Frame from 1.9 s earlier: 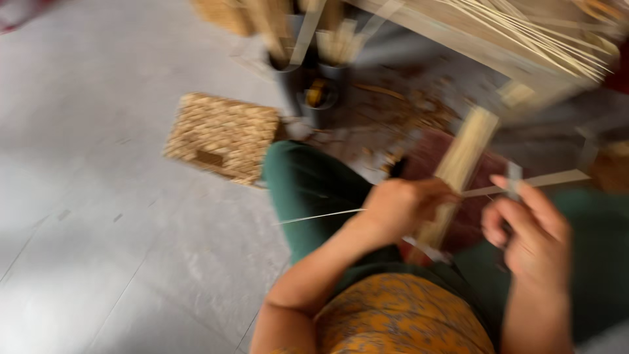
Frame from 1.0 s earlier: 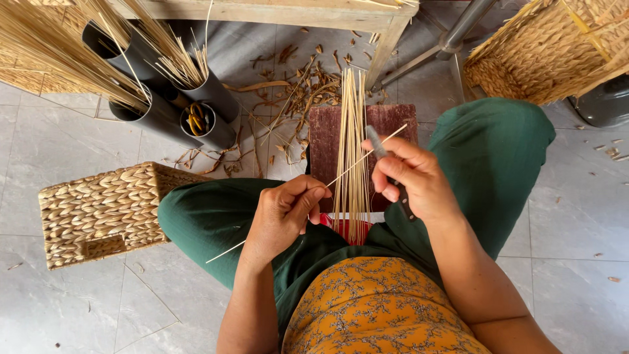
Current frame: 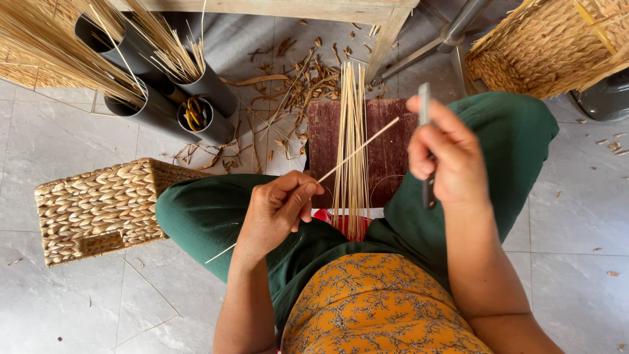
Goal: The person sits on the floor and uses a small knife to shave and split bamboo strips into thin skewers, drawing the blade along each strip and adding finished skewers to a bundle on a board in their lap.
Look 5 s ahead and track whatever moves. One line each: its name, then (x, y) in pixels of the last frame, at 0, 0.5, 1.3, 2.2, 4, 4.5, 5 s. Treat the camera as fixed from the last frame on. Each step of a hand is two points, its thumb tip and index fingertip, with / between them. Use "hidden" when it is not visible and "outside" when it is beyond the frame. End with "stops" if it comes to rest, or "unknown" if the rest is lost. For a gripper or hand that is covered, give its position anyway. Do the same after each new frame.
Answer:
small black-handled knife: (427, 148) (376, 183) (404, 166) (434, 145) hidden hidden hidden
thin bamboo strip: (305, 190) (314, 186) (319, 186) (294, 193) hidden hidden hidden
thin bamboo strip: hidden hidden hidden hidden hidden (314, 120) (301, 113)
left hand: (313, 185)/(321, 191) (323, 183)/(331, 192) (323, 188)/(329, 196) (304, 184)/(308, 190) (327, 139)/(315, 139) (318, 145)/(312, 147) (306, 137)/(306, 139)
right hand: (424, 130)/(412, 105) (366, 176)/(352, 150) (400, 151)/(384, 132) (430, 126)/(417, 100) unknown

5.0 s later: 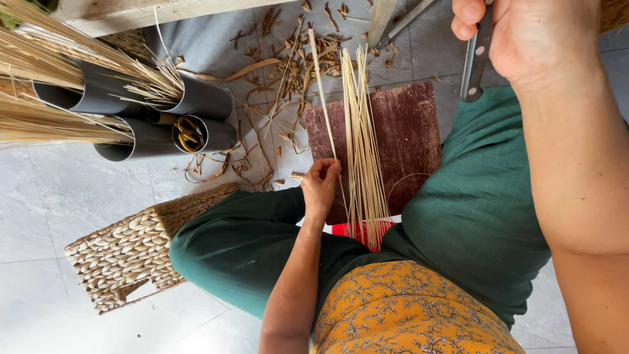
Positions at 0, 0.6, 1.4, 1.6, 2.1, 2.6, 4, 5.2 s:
small black-handled knife: hidden (345, 151) (495, 29) (420, 121) (355, 167) (374, 138) (358, 165) (465, 73)
thin bamboo strip: (329, 130) (317, 115) (317, 116) (311, 113) (344, 120) (340, 121) (334, 107) (319, 130)
left hand: (339, 155)/(338, 155) (319, 157)/(322, 156) (302, 194)/(306, 192) (306, 181)/(316, 180) (321, 176)/(330, 174) (314, 187)/(324, 185) (306, 186)/(315, 185) (289, 197)/(298, 196)

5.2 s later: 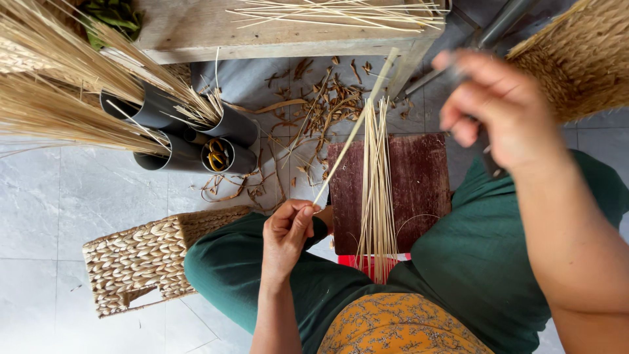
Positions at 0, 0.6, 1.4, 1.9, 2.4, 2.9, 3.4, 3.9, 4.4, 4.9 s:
small black-handled knife: (472, 113) (440, 141) (376, 195) (407, 167) (381, 180) (418, 160) (487, 104) (385, 179) (444, 137) (395, 184)
thin bamboo strip: (344, 152) (362, 158) (282, 177) (360, 140) (364, 140) (369, 143) (331, 149) (366, 145) (356, 165) (348, 144)
left hand: (311, 207)/(318, 208) (316, 211)/(324, 214) (283, 177)/(285, 173) (316, 193)/(318, 181) (334, 190)/(337, 184) (326, 208)/(332, 203) (301, 215)/(307, 209) (328, 210)/(335, 206) (312, 221)/(317, 216) (319, 209)/(326, 203)
right hand: (454, 93)/(436, 68) (420, 120)/(401, 104) (365, 197)/(338, 175) (388, 155)/(368, 136) (368, 178)/(349, 159) (396, 143)/(375, 131) (474, 79)/(459, 53) (367, 176)/(348, 165) (429, 116)/(409, 99) (381, 178)/(356, 154)

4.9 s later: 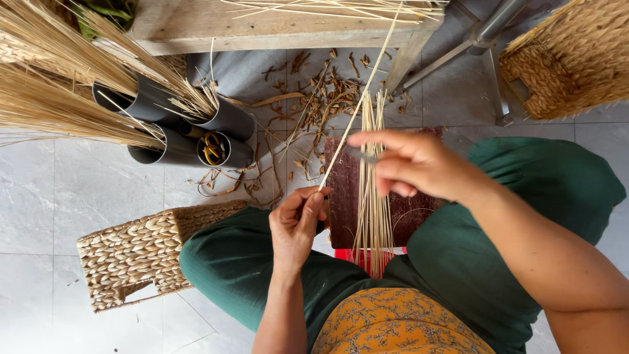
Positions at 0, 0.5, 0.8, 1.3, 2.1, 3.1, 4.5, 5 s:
small black-handled knife: (395, 170) (401, 165) (449, 120) (379, 186) (449, 121) (415, 153) (447, 127) (362, 199)
thin bamboo strip: (348, 132) (366, 139) (366, 150) (359, 138) (364, 150) (361, 152) (348, 155) (347, 151)
left hand: (319, 196)/(326, 191) (329, 197)/(336, 193) (322, 205)/(329, 203) (330, 194)/(342, 193) (319, 208)/(330, 207) (326, 203)/(331, 198) (297, 211)/(302, 206) (321, 201)/(325, 196)
right hand: (382, 164)/(357, 141) (380, 153)/(360, 143) (436, 99)/(417, 82) (373, 181)/(347, 160) (438, 101)/(421, 84) (398, 139)/(378, 122) (436, 103)/(423, 79) (349, 199)/(330, 181)

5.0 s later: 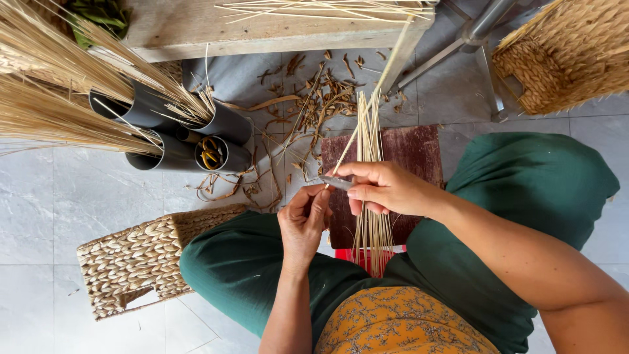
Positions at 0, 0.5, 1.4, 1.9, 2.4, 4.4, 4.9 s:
small black-handled knife: (366, 190) (414, 147) (384, 177) (437, 126) (379, 189) (463, 163) (524, 113)
thin bamboo strip: (350, 143) (355, 149) (353, 151) (347, 162) (352, 143) (409, 150) (484, 81)
left hand: (325, 193)/(329, 189) (321, 200)/(325, 195) (326, 198)/(330, 194) (310, 207)/(313, 202) (327, 190)/(331, 184) unknown
right hand: (353, 190)/(333, 173) (399, 128)/(379, 112) (365, 167)/(345, 154) (425, 107)/(409, 85) (362, 185)/(339, 161) (456, 146)/(439, 117) (516, 88)/(502, 57)

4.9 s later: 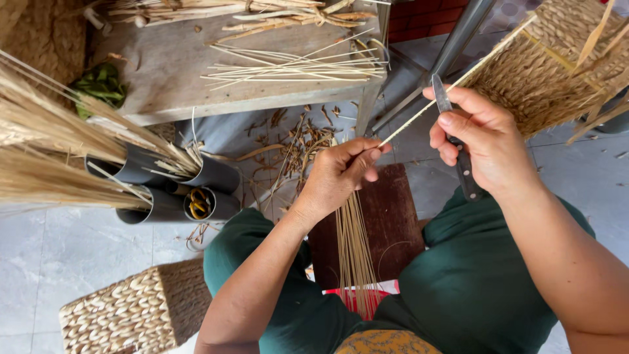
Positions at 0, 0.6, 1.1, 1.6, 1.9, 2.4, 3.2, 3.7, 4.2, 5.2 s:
small black-handled knife: (455, 138) (514, 107) (415, 171) (492, 133) (401, 171) (487, 139) (448, 156) (417, 184) (448, 158) (442, 163)
thin bamboo strip: (418, 114) (339, 128) (370, 152) (351, 128) (381, 143) (354, 144) (376, 153) (379, 146) (376, 156) (371, 156)
left hand: (376, 154)/(385, 148) (329, 142)/(335, 137) (360, 163)/(364, 156) (336, 141)/(343, 132) (365, 152)/(367, 146) (339, 155)/(344, 151) (356, 163)/(362, 161) (362, 162)/(365, 160) (356, 166)/(362, 168) (356, 163)/(358, 160)
right hand: (444, 118)/(429, 95) (519, 78)/(515, 54) (407, 152)/(393, 134) (494, 110)/(489, 89) (395, 158)/(384, 138) (491, 117)/(486, 97) (449, 137)/(437, 120) (414, 162)/(403, 137) (448, 139)/(436, 124) (440, 145)/(432, 125)

